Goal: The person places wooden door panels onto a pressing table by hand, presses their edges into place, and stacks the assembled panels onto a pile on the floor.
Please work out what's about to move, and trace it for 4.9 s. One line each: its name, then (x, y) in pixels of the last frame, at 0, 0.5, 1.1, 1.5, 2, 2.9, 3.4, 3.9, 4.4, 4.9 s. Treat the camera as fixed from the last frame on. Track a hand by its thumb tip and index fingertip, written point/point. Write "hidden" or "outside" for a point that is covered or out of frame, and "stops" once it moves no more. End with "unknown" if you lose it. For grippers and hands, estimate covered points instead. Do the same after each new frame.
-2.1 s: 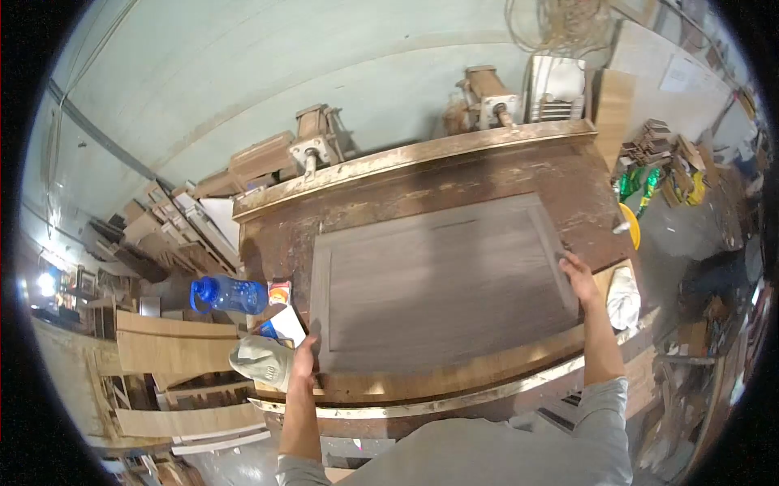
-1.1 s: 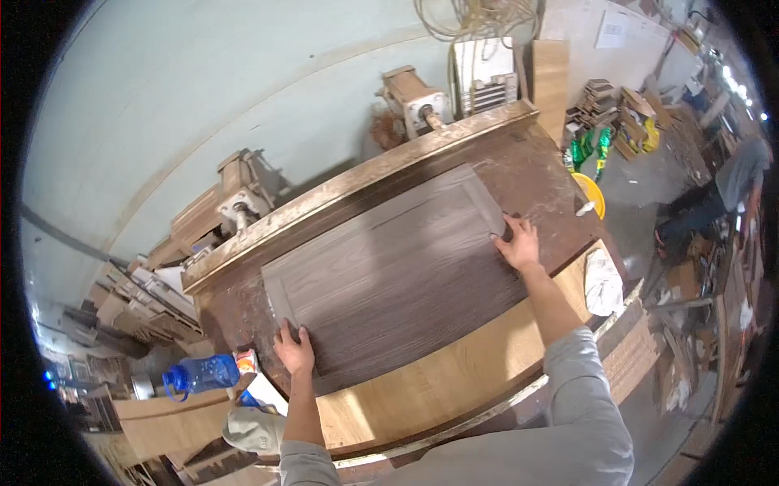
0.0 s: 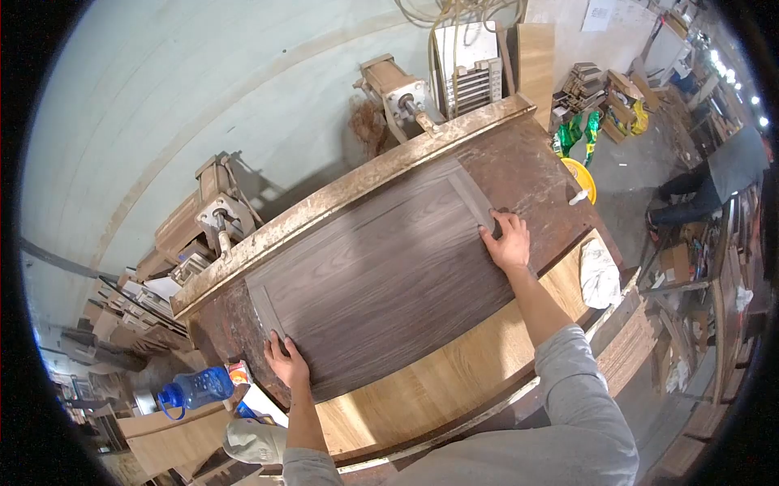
grey wood-grain door panel: (377, 279) (369, 290) (370, 289) (340, 317) (430, 472) outside outside outside outside outside
left hand: (287, 340)/(272, 331) (285, 340)/(269, 333) (277, 332)/(264, 327) (229, 382)/(231, 370) outside outside outside outside outside outside
right hand: (486, 229)/(496, 211) (481, 230)/(490, 211) (484, 224)/(489, 206) (548, 215)/(537, 200) (597, 343)/(583, 331) outside outside outside outside (498, 465)/(495, 463)

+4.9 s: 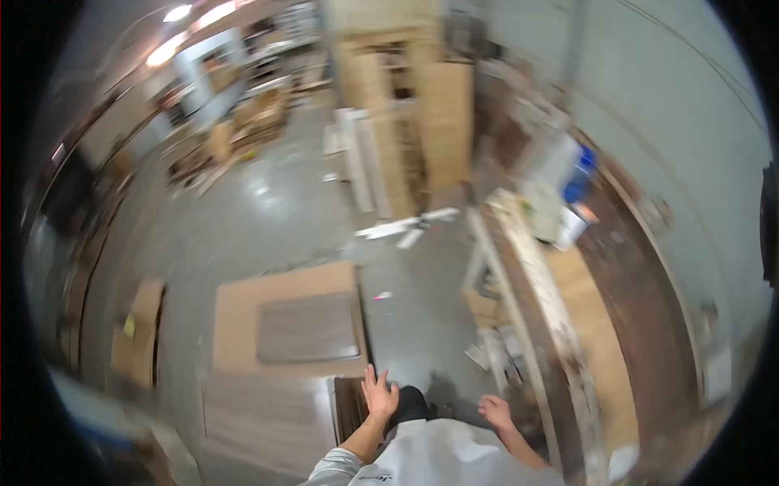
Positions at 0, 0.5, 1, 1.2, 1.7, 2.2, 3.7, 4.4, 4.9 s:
grey wood-grain door panel: hidden hidden hidden outside outside hidden (654, 305) stops
left hand: (394, 385)/(384, 372) (522, 348)/(533, 341) (567, 352)/(575, 341) (577, 358)/(580, 345) (573, 343)/(581, 337) (606, 386)/(610, 383) (606, 256)/(598, 263) (618, 260)/(618, 245) (623, 257)/(621, 247)
right hand: (483, 399)/(480, 398) (551, 403)/(549, 401) outside outside outside unknown

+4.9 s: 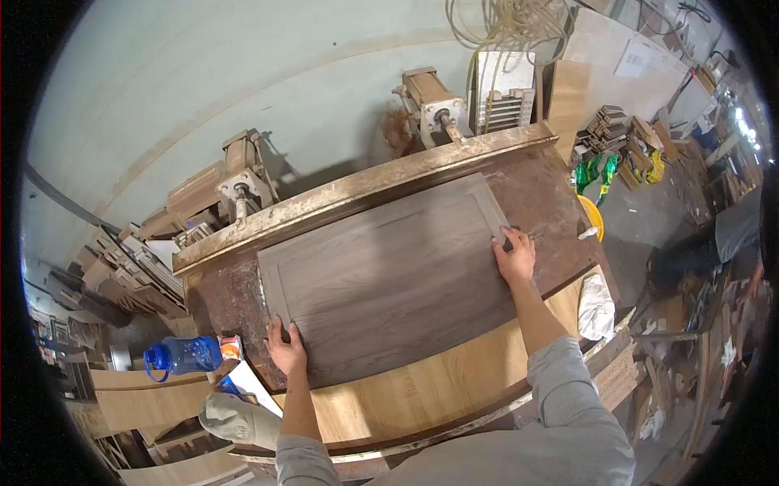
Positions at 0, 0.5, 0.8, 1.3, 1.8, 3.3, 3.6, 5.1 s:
grey wood-grain door panel: (389, 279) (396, 281) (385, 284) (371, 288) (363, 303) outside outside outside
left hand: (292, 325)/(277, 318) (294, 326)/(278, 318) (293, 327)/(278, 319) (290, 326)/(273, 317) (291, 358)/(280, 360) outside outside outside
right hand: (498, 241)/(506, 228) (499, 241)/(507, 229) (498, 242)/(506, 228) (494, 241)/(502, 226) (501, 249)/(518, 233) outside outside outside/(441, 483)

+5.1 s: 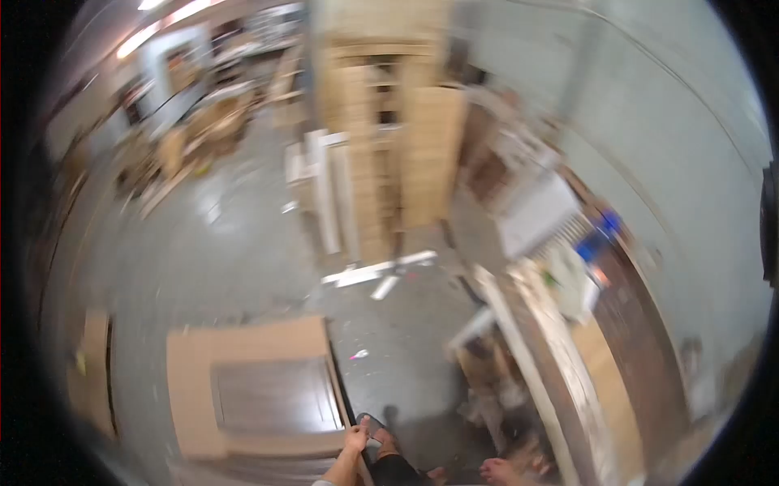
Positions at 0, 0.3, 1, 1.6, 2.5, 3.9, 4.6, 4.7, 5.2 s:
grey wood-grain door panel: hidden hidden outside hidden (654, 416) (652, 360) stops
left hand: (367, 425)/(367, 429) (488, 434)/(485, 435) (607, 452)/(617, 436) (621, 463)/(628, 447) (620, 317)/(618, 326) (631, 313)/(631, 300) stops
right hand: (486, 459)/(482, 460) outside outside unknown

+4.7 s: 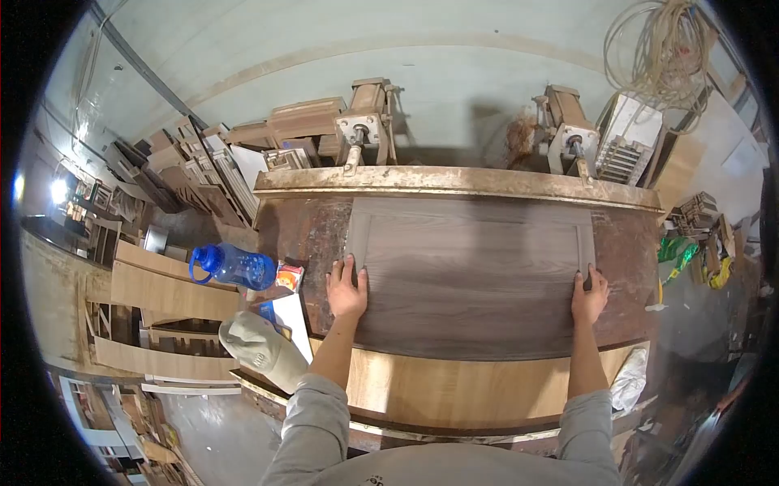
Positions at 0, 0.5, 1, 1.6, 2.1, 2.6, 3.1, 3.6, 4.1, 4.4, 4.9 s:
grey wood-grain door panel: (471, 277) (470, 279) (469, 278) (479, 254) (461, 378) (399, 394) (366, 415) (340, 435) (348, 474) stops
left hand: (363, 272)/(349, 255) (362, 271)/(349, 255) (363, 270)/(350, 254) (300, 277)/(301, 264) (264, 441)/(297, 433) outside outside outside outside outside outside
right hand: (581, 276)/(593, 266) (581, 275)/(593, 265) (581, 276)/(593, 263) (644, 293)/(638, 274) (606, 422)/(598, 408) (591, 445)/(584, 429) (326, 470)/(330, 449) (267, 476)/(265, 466) outside outside (346, 481)/(352, 475)

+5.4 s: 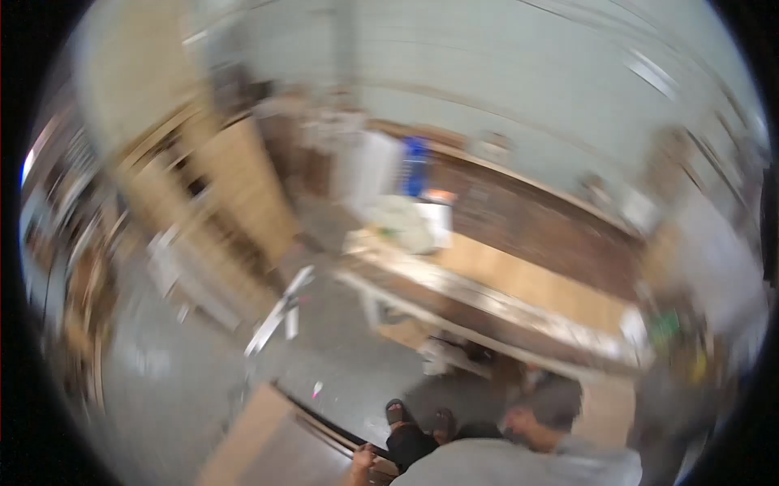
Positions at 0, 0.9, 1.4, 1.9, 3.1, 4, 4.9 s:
grey wood-grain door panel: hidden (594, 460) (604, 466) (683, 429) (552, 224) (546, 224) (552, 223)
left hand: (370, 441)/(374, 443) (567, 318)/(563, 302) (563, 319)/(562, 302) (572, 312)/(566, 300) (481, 200)/(473, 205) (495, 203)/(489, 194) (497, 203)/(491, 195)
right hand: (506, 416)/(506, 416) (589, 455)/(578, 467) (599, 465)/(596, 469) (657, 464)/(666, 464) (606, 258)/(608, 255) (597, 249)/(604, 247) (600, 248)/(606, 247)

